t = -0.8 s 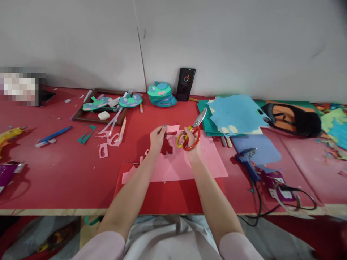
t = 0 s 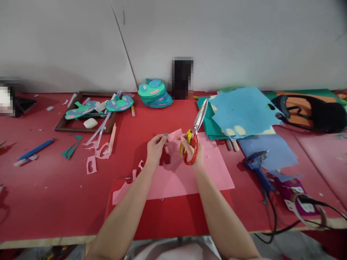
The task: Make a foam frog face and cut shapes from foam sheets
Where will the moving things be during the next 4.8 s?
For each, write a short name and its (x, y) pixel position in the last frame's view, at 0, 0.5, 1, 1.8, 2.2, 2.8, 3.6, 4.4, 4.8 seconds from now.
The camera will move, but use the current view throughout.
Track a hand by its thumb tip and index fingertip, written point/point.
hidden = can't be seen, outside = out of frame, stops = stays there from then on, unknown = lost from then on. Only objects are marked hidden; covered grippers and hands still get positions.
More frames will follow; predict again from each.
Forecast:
scissors with red and yellow handles: (193, 136) (193, 136) (193, 137) (196, 136) (194, 136) (186, 140) (178, 138) (174, 149) (174, 148)
small pink foam piece: (175, 135) (174, 135) (174, 136) (176, 136) (174, 140) (168, 133) (156, 109) (160, 107) (161, 106)
left hand: (166, 135)/(168, 138) (165, 135)/(167, 139) (165, 135)/(167, 140) (170, 139)/(170, 142) (168, 140)/(169, 140) (164, 134)/(165, 135) (152, 111)/(153, 114) (159, 111)/(157, 112) (159, 108)/(157, 111)
right hand: (182, 136)/(180, 139) (182, 137)/(179, 141) (177, 140)/(180, 139) (181, 138)/(184, 139) (179, 141)/(182, 141) (176, 144)/(181, 142) (170, 143)/(170, 142) (165, 149)/(167, 152) (166, 149)/(167, 152)

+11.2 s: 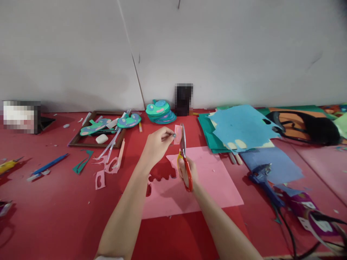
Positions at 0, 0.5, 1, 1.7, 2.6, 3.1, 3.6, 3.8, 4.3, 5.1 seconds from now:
small pink foam piece: (178, 134) (177, 134) (178, 136) (180, 139) (178, 138) (176, 137) (174, 136) (174, 136) (171, 135) (168, 134)
left hand: (174, 136)/(175, 137) (174, 135)/(174, 137) (174, 137)/(175, 139) (175, 140)/(177, 142) (173, 139)/(175, 139) (171, 138)/(173, 138) (170, 136)/(171, 136) (169, 136)/(170, 135) (167, 135)/(168, 134) (164, 131)/(165, 130)

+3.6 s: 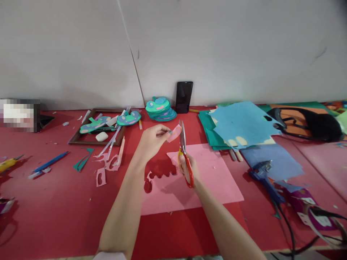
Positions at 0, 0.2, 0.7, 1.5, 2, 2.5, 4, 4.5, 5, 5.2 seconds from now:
small pink foam piece: (175, 133) (174, 133) (171, 132) (169, 131) (175, 127) (174, 123) (178, 125) (176, 124) (175, 122) (175, 120)
left hand: (170, 133)/(171, 133) (169, 133)/(170, 132) (167, 132)/(168, 131) (164, 128)/(165, 127) (181, 130)/(180, 129) (179, 126)/(179, 127) (182, 129)/(186, 128) (181, 128)/(183, 128) (178, 127)/(180, 128) (178, 126)/(179, 128)

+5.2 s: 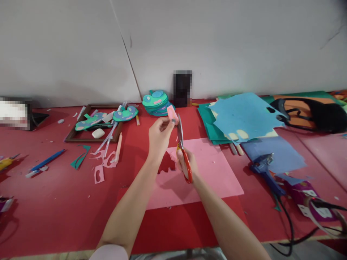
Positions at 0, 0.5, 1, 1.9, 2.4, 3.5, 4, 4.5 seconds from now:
small pink foam piece: (172, 114) (172, 113) (172, 115) (175, 116) (178, 119) stops

